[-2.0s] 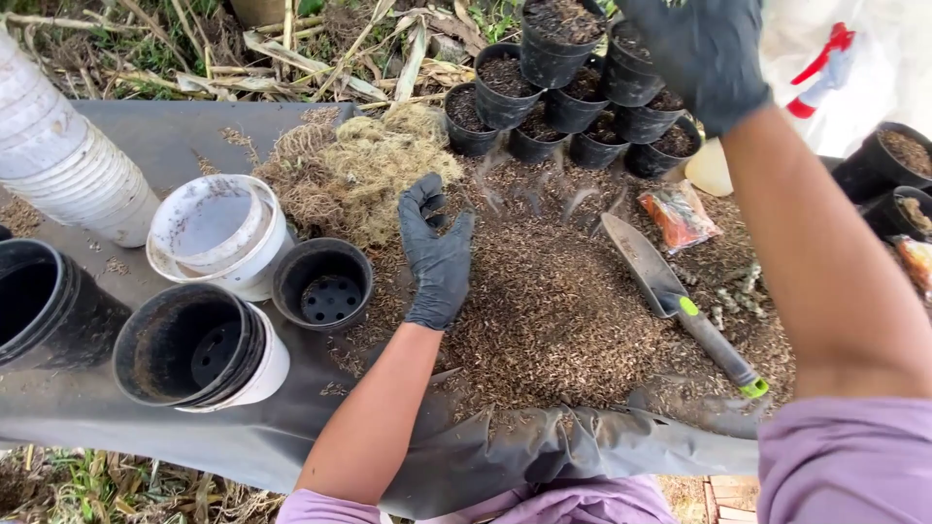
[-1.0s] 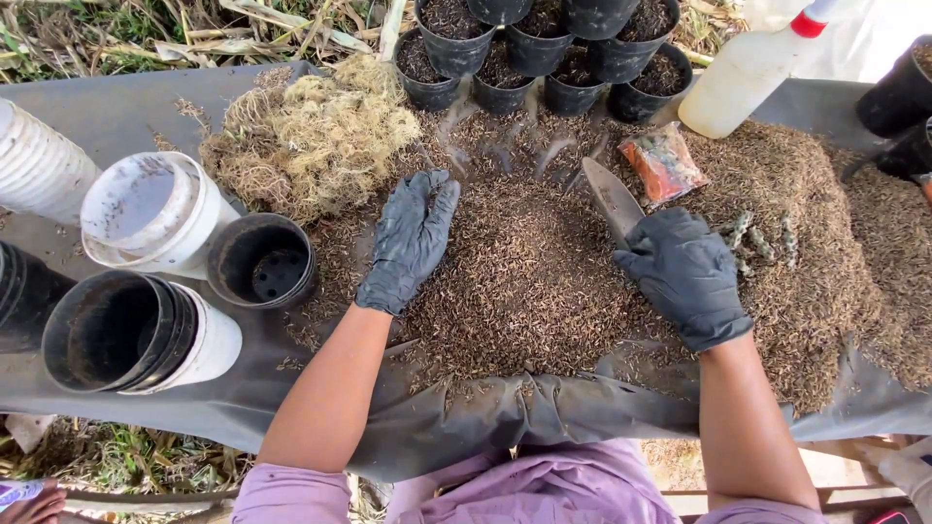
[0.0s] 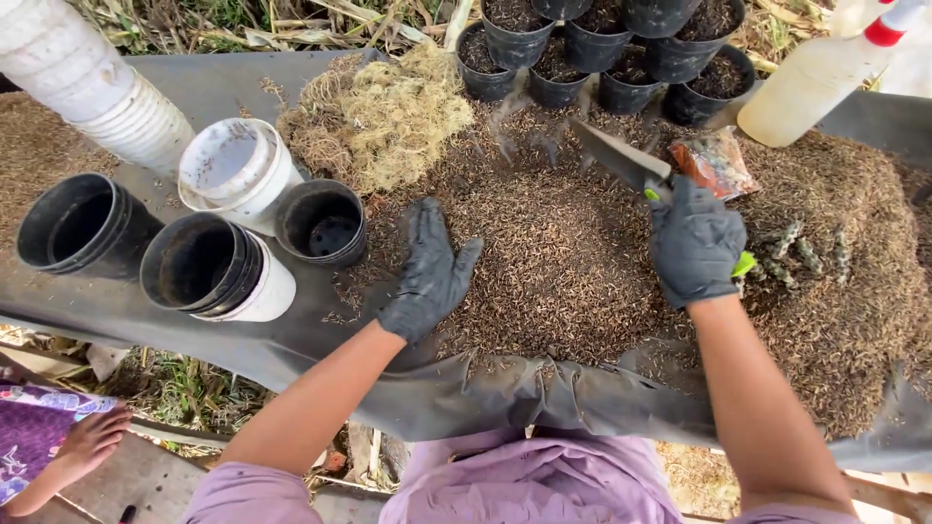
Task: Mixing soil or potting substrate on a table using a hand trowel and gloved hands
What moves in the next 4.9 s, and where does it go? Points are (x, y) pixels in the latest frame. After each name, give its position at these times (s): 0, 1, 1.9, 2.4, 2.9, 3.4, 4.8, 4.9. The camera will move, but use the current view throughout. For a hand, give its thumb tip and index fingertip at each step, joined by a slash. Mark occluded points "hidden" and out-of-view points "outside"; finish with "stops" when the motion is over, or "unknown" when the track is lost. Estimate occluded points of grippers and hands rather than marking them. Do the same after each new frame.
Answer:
hand trowel with green-tipped handle: (647, 176) (649, 178) (644, 184) (645, 186) (665, 181) (647, 195) (645, 176) (646, 176)
pile of brown potting mix: (550, 262) (560, 262) (558, 265) (555, 265) (562, 264) (558, 267) (565, 272) (569, 271)
left hand: (490, 242)/(439, 197) (573, 194)/(549, 166) (537, 173)/(567, 169) (528, 160)/(517, 147) (521, 137)/(524, 103) (552, 173)/(554, 167) (565, 223)/(580, 184) (562, 217)/(576, 183)
right hand: (651, 197)/(669, 184) (653, 207)/(675, 187) (647, 212)/(663, 186) (651, 214)/(666, 186) (665, 219)/(682, 172) (646, 225)/(660, 199) (646, 208)/(667, 196) (641, 206)/(662, 194)

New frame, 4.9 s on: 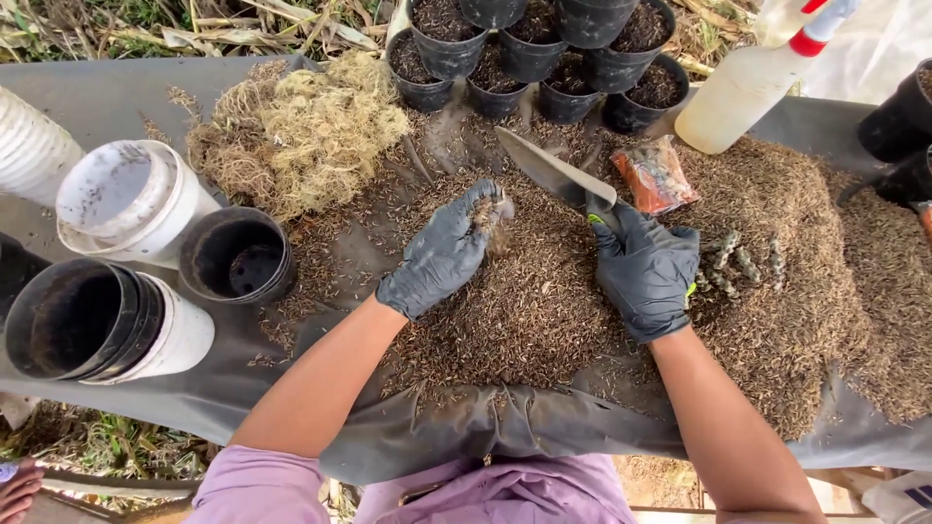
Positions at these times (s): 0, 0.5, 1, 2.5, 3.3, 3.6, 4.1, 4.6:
hand trowel with green-tipped handle: (587, 192) (589, 193) (581, 198) (579, 199) (568, 206) (593, 185) (572, 213) (613, 198)
left hand: (506, 236)/(518, 200) (493, 229)/(498, 201) (520, 255)/(535, 235) (482, 248)/(500, 231) (448, 190)/(453, 168) (441, 180)/(431, 153) (495, 218)/(460, 182) (454, 186)/(456, 164)
right hand: (585, 222)/(605, 207) (596, 221)/(617, 204) (587, 226)/(609, 210) (582, 229)/(605, 209) (572, 240)/(586, 218) (593, 211)/(605, 193) (572, 247)/(590, 255) (630, 252)/(637, 196)

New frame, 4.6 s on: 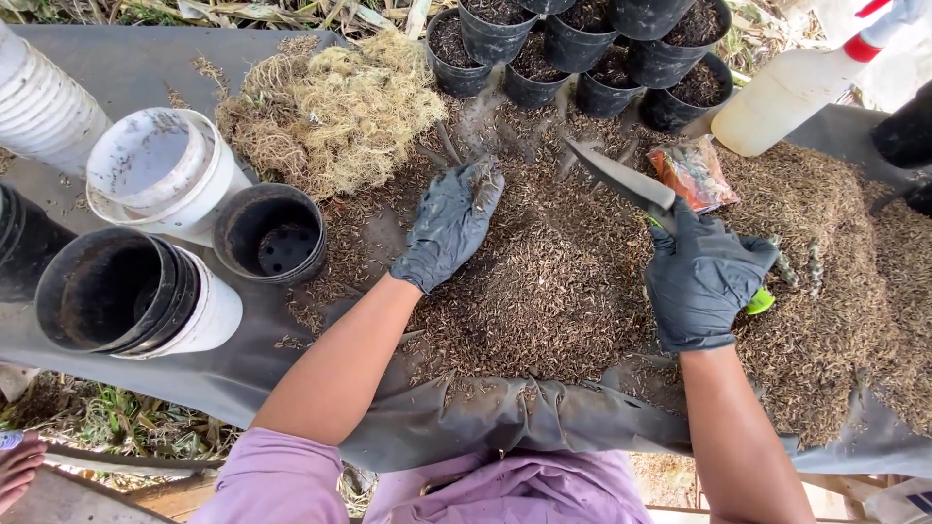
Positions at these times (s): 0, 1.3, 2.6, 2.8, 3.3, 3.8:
hand trowel with green-tipped handle: (652, 198) (643, 201) (633, 202) stops
pile of brown potting mix: (545, 285) (542, 283) (539, 279) (537, 282) (537, 282) (527, 278)
left hand: (498, 176)/(497, 154) (531, 220)/(538, 196) (524, 194)/(509, 202) (460, 168)/(487, 191) (516, 189)/(511, 173) (490, 182)/(500, 153)
right hand: (665, 254)/(677, 197) (665, 235)/(671, 211) (663, 235)/(665, 211) (657, 235)/(663, 211) (658, 246)/(660, 214) (659, 238)/(661, 213)

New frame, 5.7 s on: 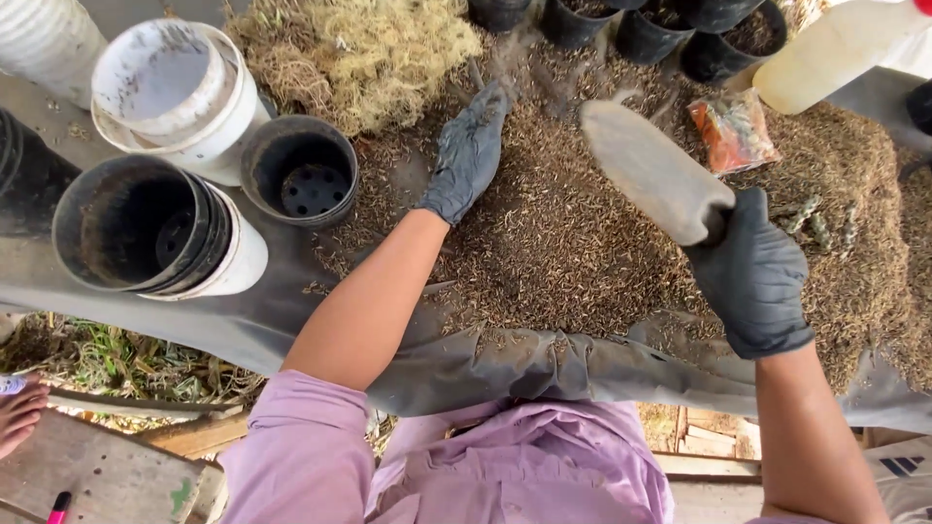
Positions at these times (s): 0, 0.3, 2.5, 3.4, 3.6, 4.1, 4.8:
hand trowel with green-tipped handle: (687, 204) (661, 258) (697, 323) (720, 322) stops
left hand: (495, 94)/(492, 74) (466, 96)/(473, 80) (506, 119)/(520, 100) (519, 123)/(528, 104) (519, 124)/(530, 100) (517, 124)/(528, 103) (523, 129)/(532, 106)
right hand: (704, 207)/(726, 219) (676, 290)/(671, 267) (732, 328)/(681, 309) (498, 410)/(489, 402) (498, 421)/(497, 430) (461, 399)/(461, 390) (545, 451)/(527, 428)

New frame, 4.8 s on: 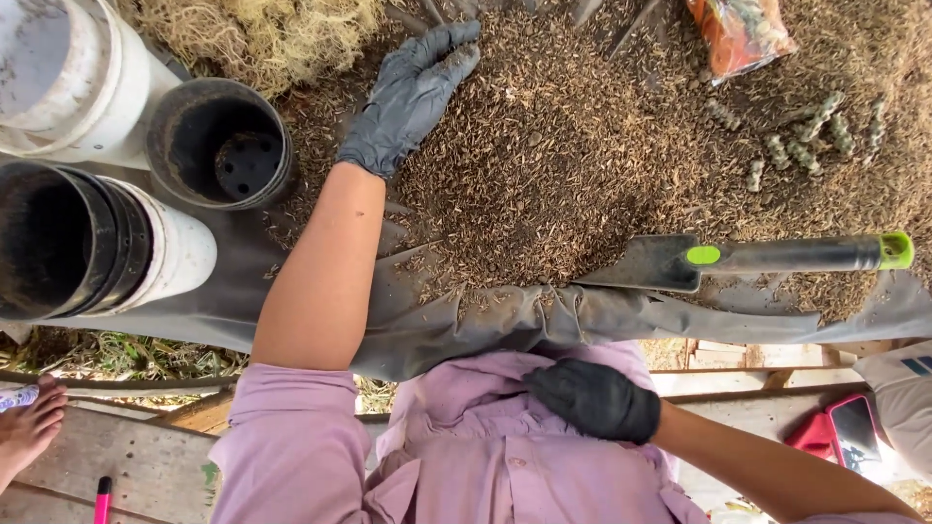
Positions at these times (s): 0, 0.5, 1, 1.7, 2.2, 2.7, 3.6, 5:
hand trowel with green-tipped handle: (717, 258) (717, 258) (717, 258) (717, 258) (717, 258) (717, 258) (717, 258) (610, 226)
left hand: (475, 57)/(482, 25) (476, 55)/(483, 22) (477, 56)/(483, 22) (479, 55)/(485, 21) (479, 59)/(484, 23) (479, 57)/(484, 22) (477, 57)/(482, 25) (444, 21)/(488, 23)
right hand: (539, 405)/(519, 384) (526, 368)/(510, 332) (517, 375)/(503, 349) (533, 380)/(508, 349) (538, 372)/(506, 347) (533, 372)/(511, 344) (551, 360)/(557, 355) (632, 250)/(632, 220)

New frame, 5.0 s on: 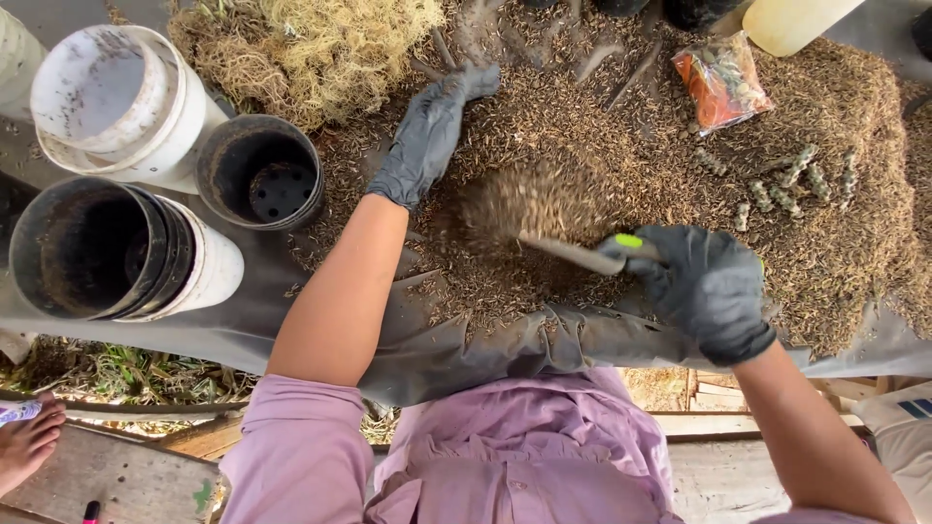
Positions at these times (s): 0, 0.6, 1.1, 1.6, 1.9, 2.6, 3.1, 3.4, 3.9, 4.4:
hand trowel with green-tipped handle: (612, 256) (593, 302) (581, 232) (727, 203) (729, 197) (698, 131) (630, 119) (659, 68) (615, 99) (633, 113)
left hand: (466, 74)/(502, 77) (453, 78)/(448, 34) (440, 63)/(498, 82) (504, 97)/(499, 70) (506, 104)/(491, 77) (474, 75)/(472, 42) (508, 103)/(496, 82) (484, 88)/(471, 67) (517, 106)/(499, 81) (444, 55)/(465, 37)
right hand: (632, 279)/(631, 251) (628, 304)/(642, 309) (604, 237)/(629, 234) (730, 274)/(772, 255) (752, 258)/(768, 201) (696, 168)/(755, 120) (638, 161)/(662, 133) (654, 105)/(674, 80) (628, 135)/(636, 105) (634, 137)/(673, 102)

